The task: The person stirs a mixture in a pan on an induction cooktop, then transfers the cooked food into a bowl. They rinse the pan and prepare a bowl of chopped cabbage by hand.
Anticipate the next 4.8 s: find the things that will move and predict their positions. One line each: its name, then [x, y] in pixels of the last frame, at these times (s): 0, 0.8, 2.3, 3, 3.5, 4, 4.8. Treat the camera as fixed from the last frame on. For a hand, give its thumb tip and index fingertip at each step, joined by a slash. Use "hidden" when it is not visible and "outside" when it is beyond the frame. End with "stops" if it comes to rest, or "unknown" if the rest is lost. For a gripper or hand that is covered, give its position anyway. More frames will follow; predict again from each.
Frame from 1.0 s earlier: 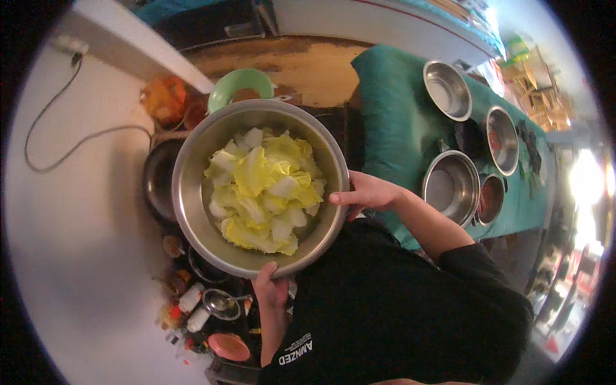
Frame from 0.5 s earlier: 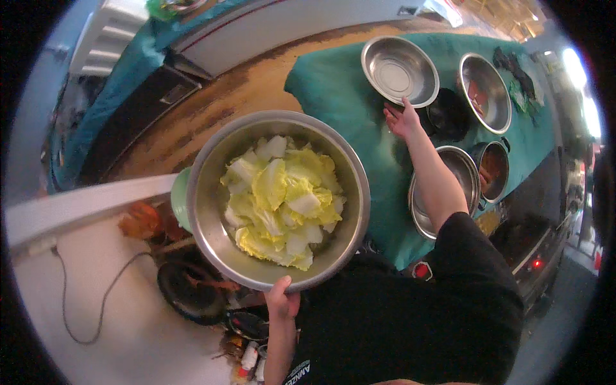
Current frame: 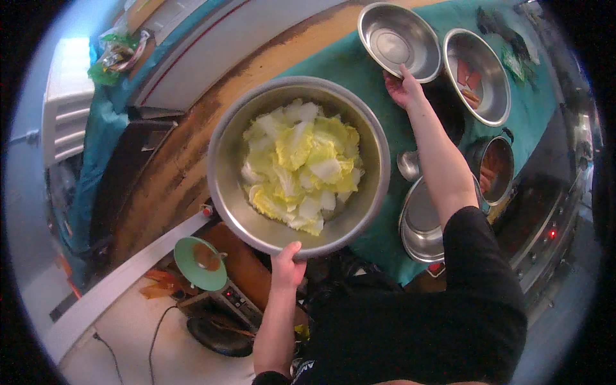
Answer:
small shallow steel bowl: [398, 42] [364, 65] stops
handful of chopped cabbage: [330, 144] [329, 157] [333, 163] [338, 172] [341, 179] [395, 68] [362, 63]
left hand: [295, 242]/[290, 225] [295, 237]/[292, 222] [298, 223]/[297, 207] [298, 221]/[296, 206] [298, 227]/[294, 209] stops
right hand: [401, 66]/[390, 69] [337, 177]/[331, 134] [314, 159]/[292, 136] [318, 176]/[304, 146] [324, 181]/[309, 154] [377, 58]/[377, 49] [282, 148]/[276, 107]

